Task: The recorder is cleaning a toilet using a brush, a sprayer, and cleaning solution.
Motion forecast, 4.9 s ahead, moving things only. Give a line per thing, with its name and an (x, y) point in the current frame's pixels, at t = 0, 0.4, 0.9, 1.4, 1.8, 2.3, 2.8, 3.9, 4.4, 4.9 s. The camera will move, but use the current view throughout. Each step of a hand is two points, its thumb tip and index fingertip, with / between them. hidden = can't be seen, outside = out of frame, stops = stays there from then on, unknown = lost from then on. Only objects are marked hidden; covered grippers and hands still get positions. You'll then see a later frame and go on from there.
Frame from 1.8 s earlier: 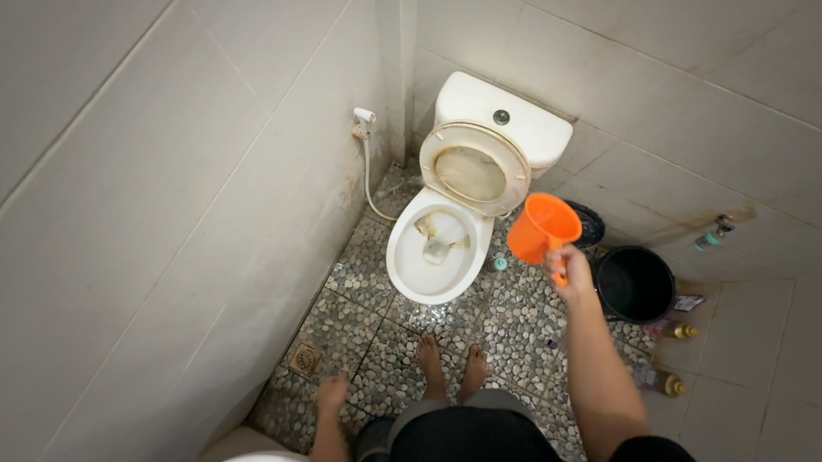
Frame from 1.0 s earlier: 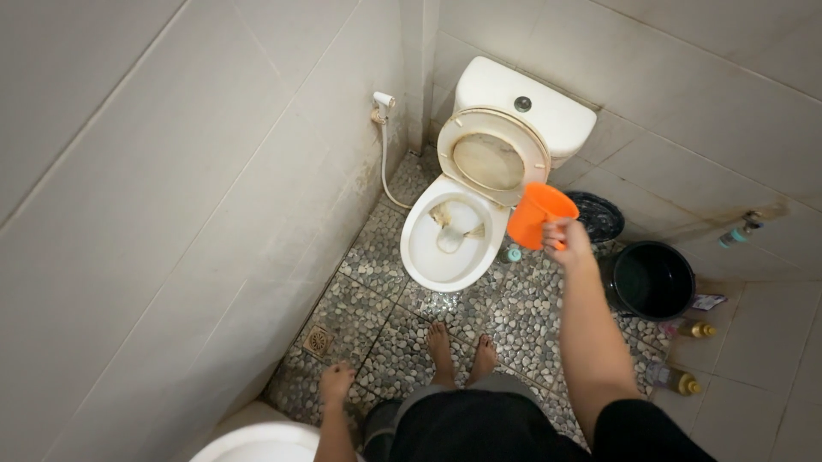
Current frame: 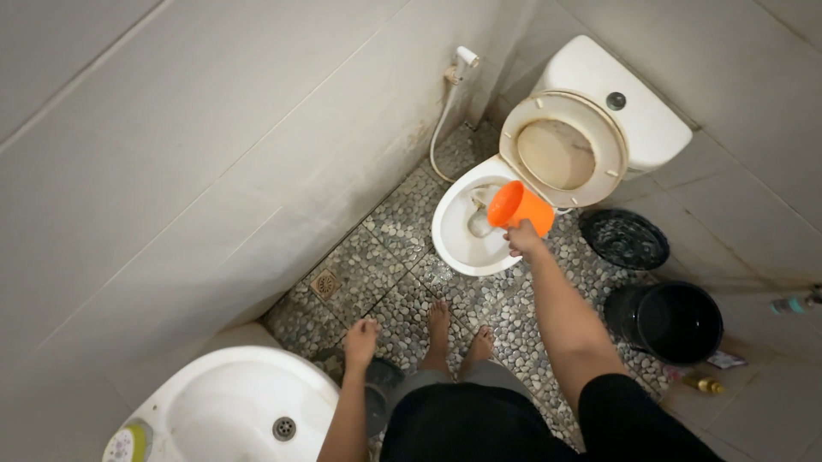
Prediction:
orange water dipper: (520, 210) (489, 239) (537, 217) (510, 202) (659, 354) (694, 362) (659, 335) (625, 289) (607, 305) (569, 321)
left hand: (371, 320)/(375, 325) (375, 322)/(380, 323) (380, 331)/(385, 330) (387, 328)/(386, 330) (389, 333)/(379, 339) (394, 316)/(382, 321) (381, 273)/(375, 277) (587, 275)/(591, 271) (569, 294)/(564, 294) (500, 290)/(501, 286)
right hand: (510, 228)/(510, 225) (488, 264)/(492, 254) (514, 250)/(526, 237) (521, 261)/(520, 243) (607, 369)/(626, 362) (669, 379)/(662, 380) (632, 347)/(649, 351) (598, 290)/(597, 294) (581, 311)/(580, 315) (554, 329)/(551, 336)

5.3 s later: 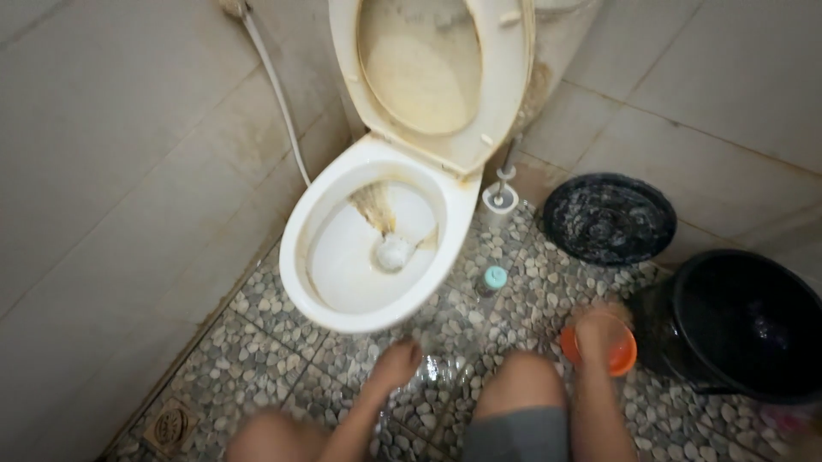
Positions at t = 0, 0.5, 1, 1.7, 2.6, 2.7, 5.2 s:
toilet brush with grey head: (506, 175) (515, 172) (559, 190) (567, 252) (581, 277) (570, 279) (539, 273)
teal cleaner bottle: (492, 281) (492, 281) (492, 281) (492, 281) (508, 225) (455, 140) outside
left hand: (423, 348)/(418, 349) (386, 360)/(389, 352) (392, 356)/(390, 356) (450, 342)/(444, 328) (535, 235)/(507, 198) (486, 151)/(444, 109) outside
right hand: (574, 291)/(580, 290) (528, 140)/(527, 137) (589, 196)/(577, 194) (569, 290)/(571, 301) (582, 312)/(564, 320) (573, 309)/(557, 320) (545, 303)/(539, 313)

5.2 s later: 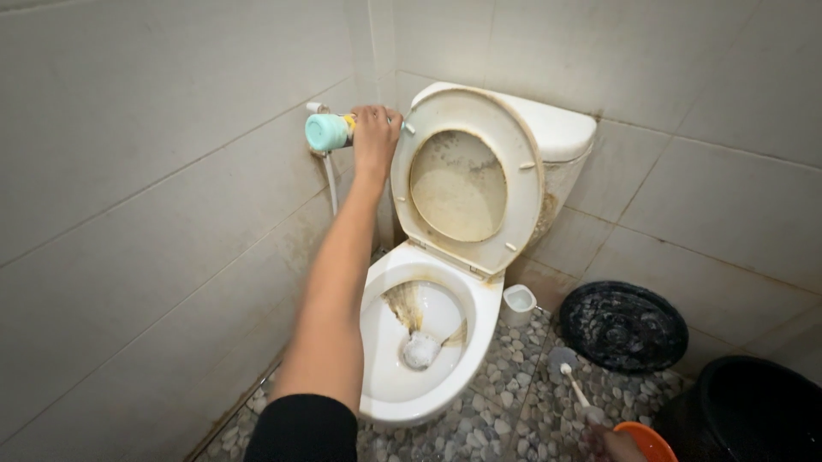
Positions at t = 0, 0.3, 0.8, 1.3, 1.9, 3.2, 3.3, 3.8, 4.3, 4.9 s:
toilet brush with grey head: (579, 391) (583, 399) (585, 397) (582, 398) (577, 398) (573, 398) (576, 398) (598, 403) (618, 379) (537, 305)
teal cleaner bottle: (357, 130) (349, 170) (378, 213) (430, 238) (451, 171) (488, 218) (503, 242) (539, 390) (501, 444) (494, 435)
left hand: (385, 131)/(385, 114) (380, 166)/(379, 150) (406, 218)/(407, 205) (455, 244)/(459, 231) (477, 182)/(491, 160) (503, 223)/(494, 187) (515, 246)/(494, 218) (553, 400)/(532, 368) (512, 455)/(490, 419) (366, 443)/(354, 444)
right hand: (593, 425)/(589, 437) (595, 431)/(591, 446) (601, 430)/(595, 448) (597, 426)/(593, 446) (593, 429)/(589, 450) (586, 427)/(583, 448) (589, 427)/(585, 447) (607, 440)/(604, 456) (644, 438)/(640, 439) (574, 359)/(580, 364)

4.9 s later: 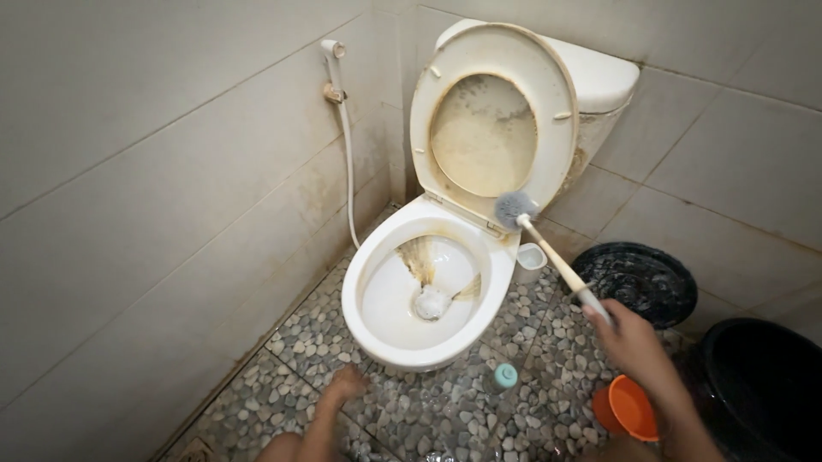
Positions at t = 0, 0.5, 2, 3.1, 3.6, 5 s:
toilet brush with grey head: (555, 258) (456, 223) (511, 260) (468, 234) (467, 237) (440, 162)
left hand: (372, 380)/(359, 381) (312, 323)/(315, 329) (301, 290)/(305, 287) (309, 296)/(314, 296) (297, 300)/(303, 299) (290, 295)/(296, 294)
right hand: (588, 311)/(592, 317) (487, 263)/(486, 279) (523, 305)/(526, 314) (485, 269)/(483, 285) (487, 276)/(482, 291) (448, 203)/(441, 221)

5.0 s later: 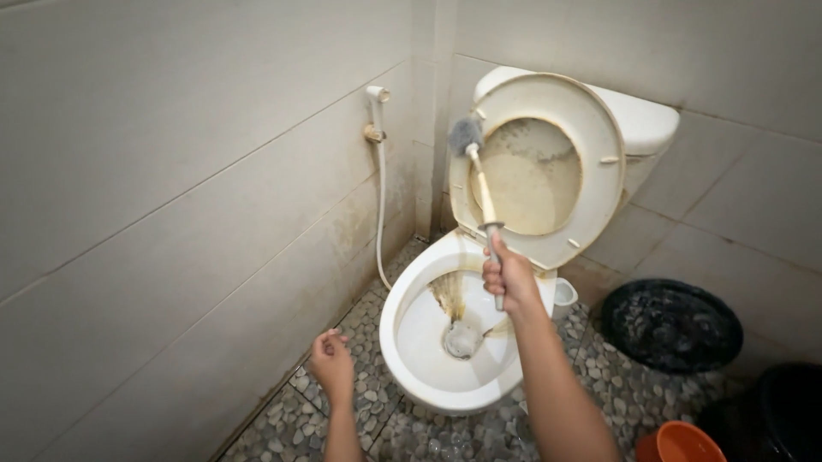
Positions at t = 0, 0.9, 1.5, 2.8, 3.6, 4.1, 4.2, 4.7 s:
toilet brush with grey head: (484, 196) (479, 220) (474, 204) (482, 232) (509, 264) (527, 282) (532, 291) (575, 307)
left hand: (330, 333)/(335, 332) (330, 329)/(335, 332) (332, 331)/(336, 333) (335, 335)/(338, 338) (337, 336)/(338, 337) (332, 338)/(334, 339) (334, 338)/(336, 340) (347, 327)/(350, 329)
right hand: (494, 237)/(487, 256) (500, 247)/(498, 266) (493, 245)/(492, 266) (505, 272)/(500, 290) (522, 294)/(517, 313) (545, 325)/(536, 343) (560, 336)/(547, 348) (591, 364)/(583, 367)

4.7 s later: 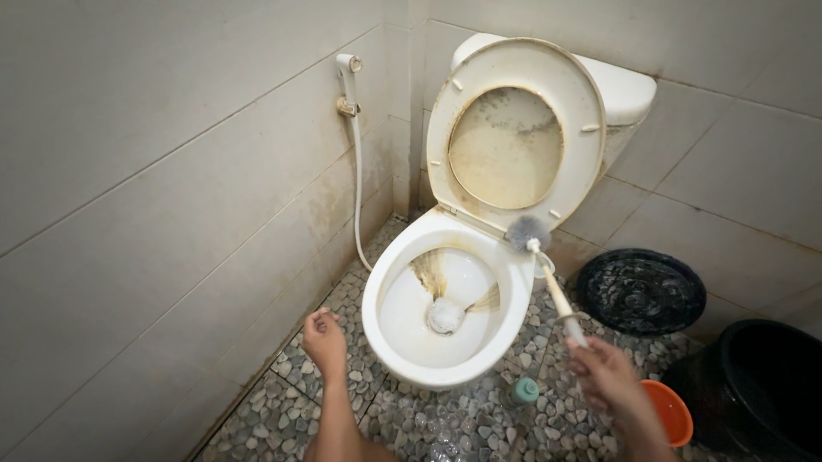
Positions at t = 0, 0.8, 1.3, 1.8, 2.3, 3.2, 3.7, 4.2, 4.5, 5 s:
toilet brush with grey head: (554, 287) (474, 226) (574, 286) (547, 291) (553, 298) (580, 242) (598, 211) (631, 161) (599, 123) (574, 98)
left hand: (324, 310)/(328, 312) (312, 313)/(316, 316) (295, 346)/(293, 350) (335, 347)/(332, 348) (359, 286)/(361, 287) (374, 288)/(371, 285) stops
right hand: (567, 343)/(559, 346) (494, 263)/(481, 265) (594, 342)/(577, 337) (551, 345)/(541, 344) (555, 354)/(557, 349) (573, 298)/(568, 304) (606, 257)/(615, 285) (661, 196)/(670, 236) (633, 161)/(654, 186) (627, 121)/(637, 143)

